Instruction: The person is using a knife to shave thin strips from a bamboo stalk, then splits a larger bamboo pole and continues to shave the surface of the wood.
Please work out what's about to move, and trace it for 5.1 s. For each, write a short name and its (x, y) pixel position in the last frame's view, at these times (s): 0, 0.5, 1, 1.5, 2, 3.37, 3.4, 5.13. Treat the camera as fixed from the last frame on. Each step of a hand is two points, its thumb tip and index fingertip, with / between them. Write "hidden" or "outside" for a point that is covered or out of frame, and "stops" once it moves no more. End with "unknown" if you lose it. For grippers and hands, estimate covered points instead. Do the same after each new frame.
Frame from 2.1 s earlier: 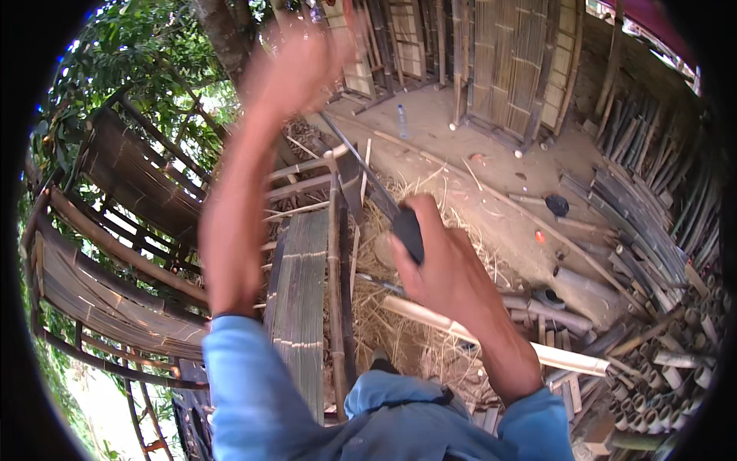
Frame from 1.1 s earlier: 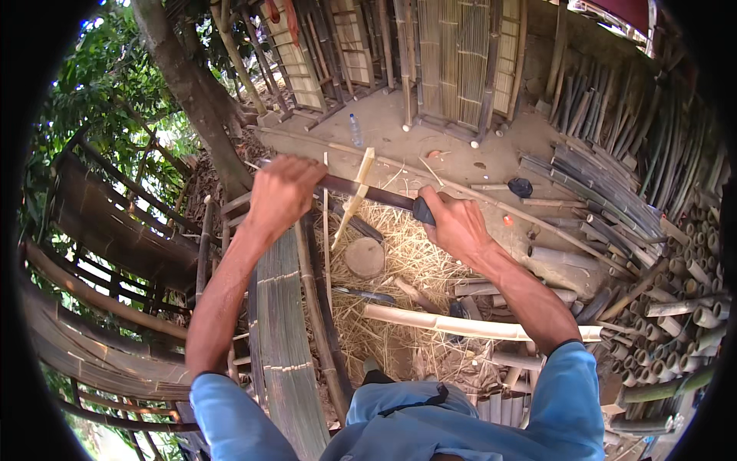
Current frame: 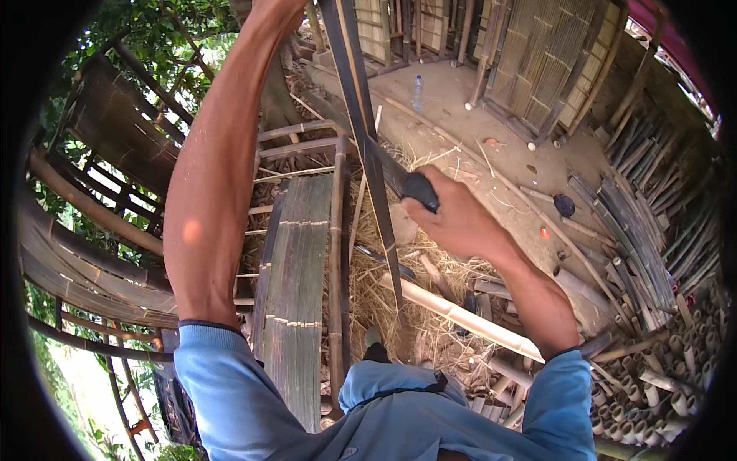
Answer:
long knife with black handle: (391, 173) (358, 154) (399, 278) (382, 261) (379, 252) (393, 304) (393, 307) (482, 302)
dark bamboo slat: (368, 150) (339, 158) (343, 160) (348, 193) (350, 205) (352, 210) (352, 211) hidden
pale inner bamboo strip: (373, 133) (345, 146) (351, 151) (355, 188) (357, 196) (359, 200) (359, 200) hidden
left hand: outside outside outside (362, 181)/(357, 183) (357, 159)/(354, 163) (359, 153)/(357, 158) (358, 153)/(356, 157) unknown
right hand: (408, 204)/(416, 184) (383, 193)/(393, 177) (394, 286)/(407, 281) (383, 278)/(390, 276) (379, 274)/(382, 274) (407, 321)/(409, 318) (404, 322)/(406, 322) (479, 313)/(488, 311)

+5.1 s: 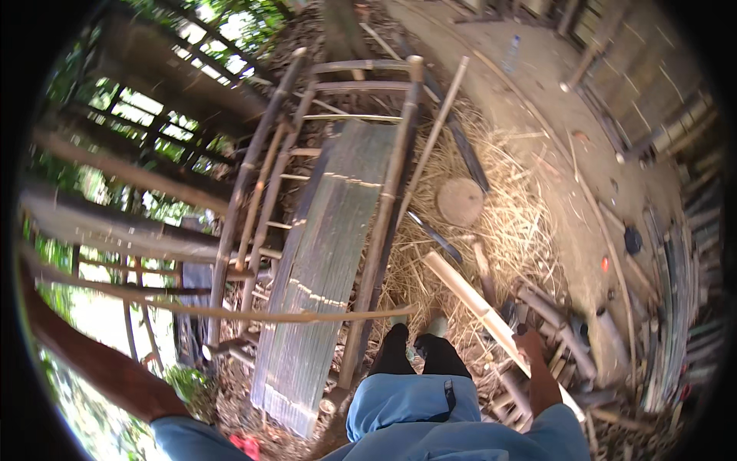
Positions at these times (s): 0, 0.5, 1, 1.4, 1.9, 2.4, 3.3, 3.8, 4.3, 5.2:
long knife with black handle: (521, 325) (472, 321) (485, 346) (475, 344) (461, 334) (441, 317) (451, 259) (446, 267) (482, 193) (531, 273)
dark bamboo slat: hidden (204, 151) (277, 219) (285, 214) (293, 216) (301, 214) (306, 187) stops
dark bamboo slat with pale underside: (435, 138) (435, 138) (435, 138) (435, 138) (435, 138) (435, 138) (429, 153) (427, 142) (446, 114) (534, 90)
right hand: (513, 337)/(522, 337) (467, 335)/(479, 328) (473, 358)/(488, 359) (467, 359)/(471, 349) (453, 343)/(463, 334) (430, 325)/(445, 329) (436, 287)/(440, 290) (440, 286)/(447, 284) (467, 215)/(471, 221) (474, 317)/(499, 316)

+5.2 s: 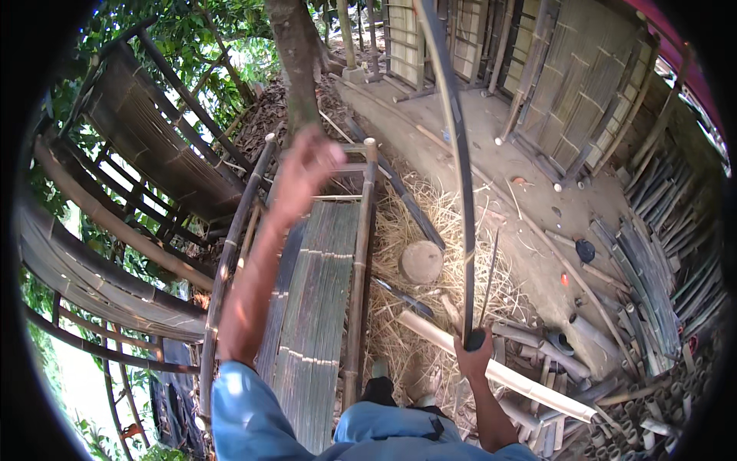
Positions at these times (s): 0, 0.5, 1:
long knife with black handle: (488, 288) (460, 351) (479, 347)
dark bamboo slat with pale underside: (461, 150) (359, 240) (338, 165)
right hand: (452, 338)/(472, 330) (445, 401)/(466, 386) (473, 394)/(486, 385)

